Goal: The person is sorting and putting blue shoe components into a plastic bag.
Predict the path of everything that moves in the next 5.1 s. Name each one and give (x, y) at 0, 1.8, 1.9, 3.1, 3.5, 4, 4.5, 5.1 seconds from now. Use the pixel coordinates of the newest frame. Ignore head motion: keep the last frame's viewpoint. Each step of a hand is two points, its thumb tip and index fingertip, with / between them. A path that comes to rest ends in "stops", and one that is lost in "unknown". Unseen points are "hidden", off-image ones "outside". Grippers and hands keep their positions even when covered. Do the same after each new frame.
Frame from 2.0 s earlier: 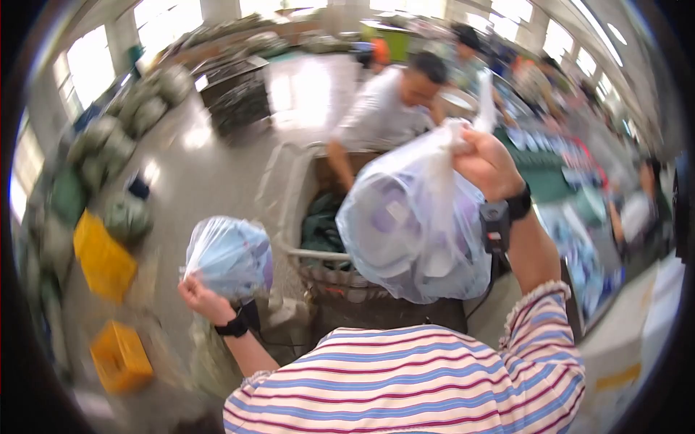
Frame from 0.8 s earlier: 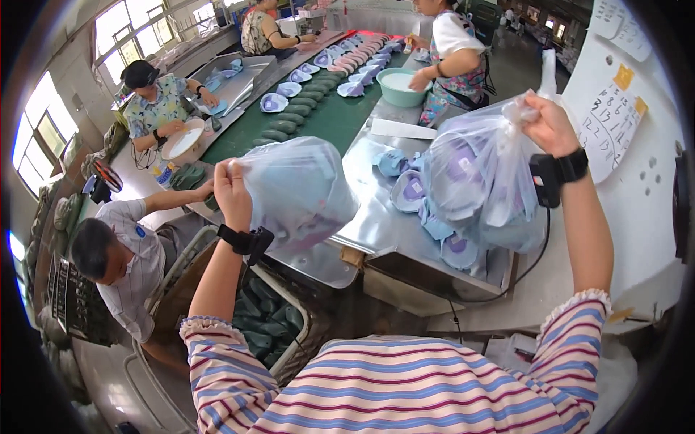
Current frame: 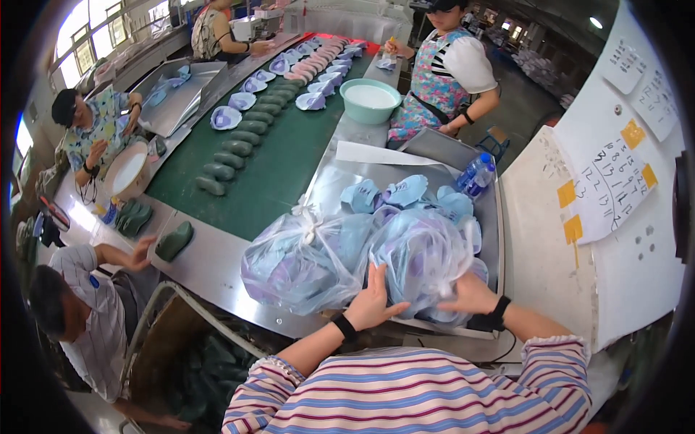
clear plastic bag of shoe uppers: (304, 264) (304, 264) (304, 264) (305, 261) (297, 277) (290, 280) (283, 279) (278, 275)
clear plastic bag of shoe uppers: (421, 258) (452, 231) (453, 229) (411, 252) stops
left hand: (405, 305)/(382, 266) (414, 243)/(406, 224) (415, 238)/(407, 218) (310, 238)/(294, 213) (304, 256)/(297, 250) (290, 255)/(286, 254) (242, 215)/(239, 215) (265, 252)/(262, 230)
right hand: (443, 300)/(442, 266) (456, 197)/(453, 192) (457, 190)/(453, 185) (322, 206)/(334, 203) (318, 248)/(309, 245) (307, 257)/(302, 248) (302, 242)/(302, 238) (298, 222)/(299, 222)

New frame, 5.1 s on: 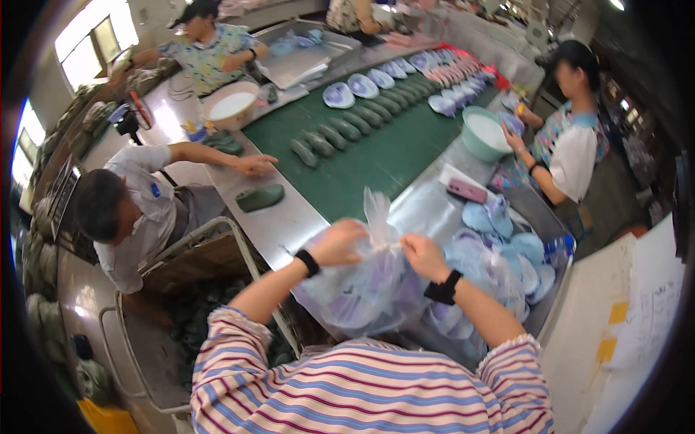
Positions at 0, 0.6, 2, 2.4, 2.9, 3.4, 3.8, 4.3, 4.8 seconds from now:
clear plastic bag of shoe uppers: (361, 282) (359, 289) (358, 289) (353, 284) (354, 272) (352, 270) (350, 274) (350, 272) (358, 273)
left hand: (361, 258)/(367, 239) (393, 226)/(392, 227) (327, 250)/(336, 243) (286, 336)/(282, 325) (312, 245)/(297, 225) (303, 234)/(306, 239) (300, 248)/(301, 242) (323, 288)/(331, 264) (297, 335)/(302, 329)
right hand: (404, 246)/(403, 247) (387, 251)/(388, 245) (421, 246)/(419, 235) (428, 298)/(433, 292) (419, 230)/(426, 218) (419, 223)/(415, 234) (411, 244)/(413, 232) (388, 315)/(386, 298) (401, 340)/(390, 329)

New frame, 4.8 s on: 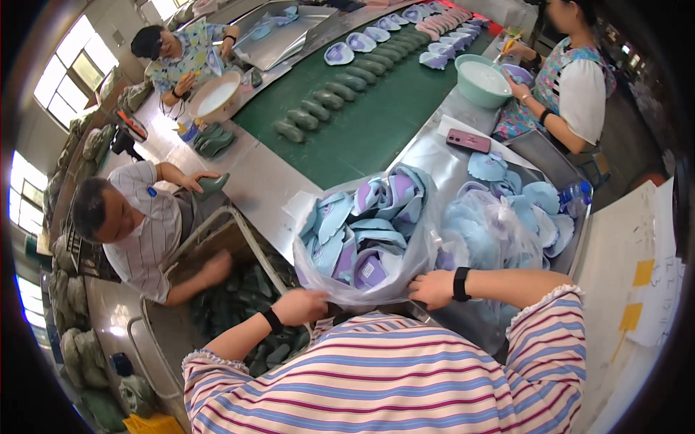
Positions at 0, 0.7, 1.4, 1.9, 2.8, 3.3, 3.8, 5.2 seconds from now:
clear plastic bag of shoe uppers: (366, 241) (362, 257) stops
stack of blue and purple shoe uppers: (393, 195) (384, 201) (418, 175) (344, 227) (345, 176) (352, 167) (311, 142) (350, 165)
blue and purple shoe upper: hidden hidden hidden hidden (359, 245) (375, 230) (384, 237) (466, 163)
left hand: (318, 316)/(323, 309) (363, 251)/(376, 210) (365, 228)/(367, 207) (333, 207)/(361, 195) (315, 184)/(319, 166) (351, 205)/(361, 181) (286, 148)/(289, 134) (325, 138)/(346, 139)
right hand: (427, 307)/(414, 296) (400, 208)/(392, 185) (457, 168)/(439, 146) (392, 272)/(389, 273) (398, 224)/(411, 211) (405, 204)/(414, 188) (426, 245)/(429, 241) (414, 183)/(400, 164)

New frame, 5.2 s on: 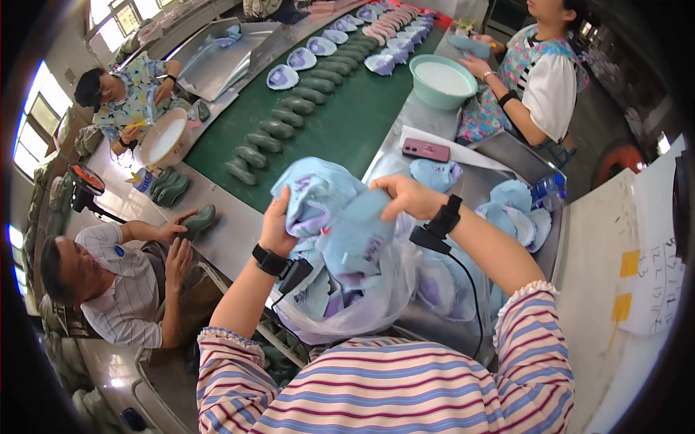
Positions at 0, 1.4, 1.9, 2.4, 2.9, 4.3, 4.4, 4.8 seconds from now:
stack of blue and purple shoe uppers: (315, 197) (308, 132) (308, 132) (308, 132) (308, 132) (308, 132) (308, 132) hidden
blue and purple shoe upper: (358, 233) (352, 154) stops
blue and purple shoe upper: hidden hidden (307, 278) (252, 238) (293, 186) (318, 163) stops
blue and purple shoe upper: hidden hidden (354, 245) (346, 199) (324, 218) (383, 176) stops
left hand: (285, 184)/(308, 180) (298, 202)/(300, 184) (305, 296)/(296, 266) (246, 260)/(249, 254) (300, 247)/(295, 224) (332, 260)/(335, 229) (336, 252)/(329, 216) (337, 271)/(343, 255)
right hand: (387, 220)/(369, 201) (361, 254)/(348, 240) (330, 265)/(309, 253) (357, 202)/(358, 208) (354, 279)/(343, 254) (375, 237)/(369, 234) (378, 229)/(373, 227) (393, 259)/(371, 241)

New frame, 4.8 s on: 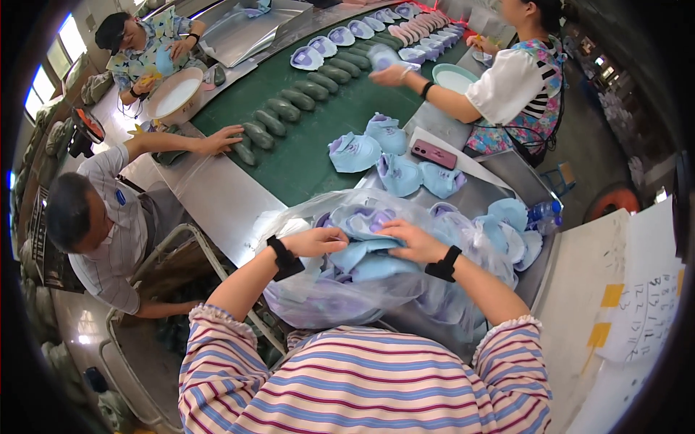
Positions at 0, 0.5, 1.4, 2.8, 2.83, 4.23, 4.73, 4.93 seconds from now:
clear plastic bag of shoe uppers: (342, 271) (342, 271) (342, 271) (341, 266) (341, 263) (326, 275) stops
blue and purple shoe upper: (364, 222) (404, 220) (412, 221) (284, 162) (275, 157) (226, 117) stops
blue and purple shoe upper: hidden hidden hidden hidden hidden (345, 215) (316, 200) (329, 182)
left hand: (343, 256)/(349, 241) (346, 272)/(358, 255) (355, 193)/(361, 175) (272, 179)/(260, 161) (260, 160)/(249, 146) (315, 288)/(310, 247) (317, 239)/(312, 223) (326, 234)/(321, 204)
right hand: (398, 253)/(380, 232) (401, 215)/(401, 205) (424, 217)/(425, 204) (411, 198)/(410, 190) (412, 205)/(412, 196) (387, 212)/(370, 196) (372, 281)/(361, 219) (373, 238)/(377, 209)

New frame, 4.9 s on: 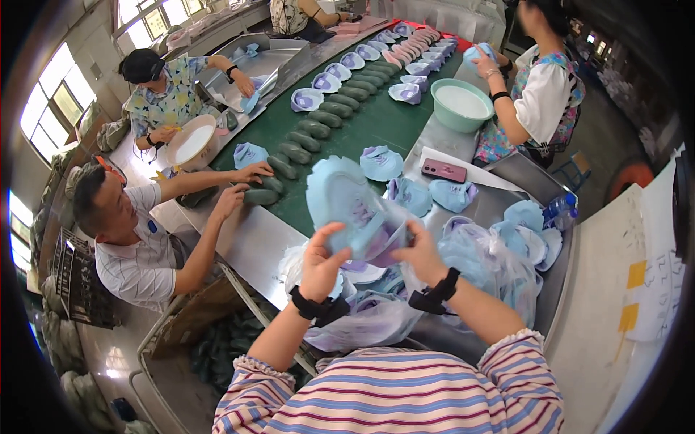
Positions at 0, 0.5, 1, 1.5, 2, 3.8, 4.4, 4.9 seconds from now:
blue and purple shoe upper: (347, 206) (382, 183) (330, 172) stops
blue and purple shoe upper: hidden hidden (327, 295) (360, 272) (373, 238) (416, 194) stops
blue and purple shoe upper: hidden hidden hidden hidden hidden (359, 259) (330, 235) (324, 240)
blue and purple shoe upper: hidden hidden hidden hidden hidden hidden (387, 270) (380, 211)
left hand: (350, 252)/(343, 226) (370, 189)/(359, 169) (326, 330)/(311, 298) (316, 310)/(301, 287) (348, 248)/(355, 236) (349, 239)/(355, 228) (315, 238)/(323, 233) (312, 255)/(311, 241)
right hand: (394, 253)/(394, 226) (424, 201)/(418, 182) (336, 304)/(332, 274) (397, 275)/(384, 254) (385, 268)/(395, 229) (392, 261)/(388, 245) (398, 257)/(401, 248) (408, 213)/(401, 207)

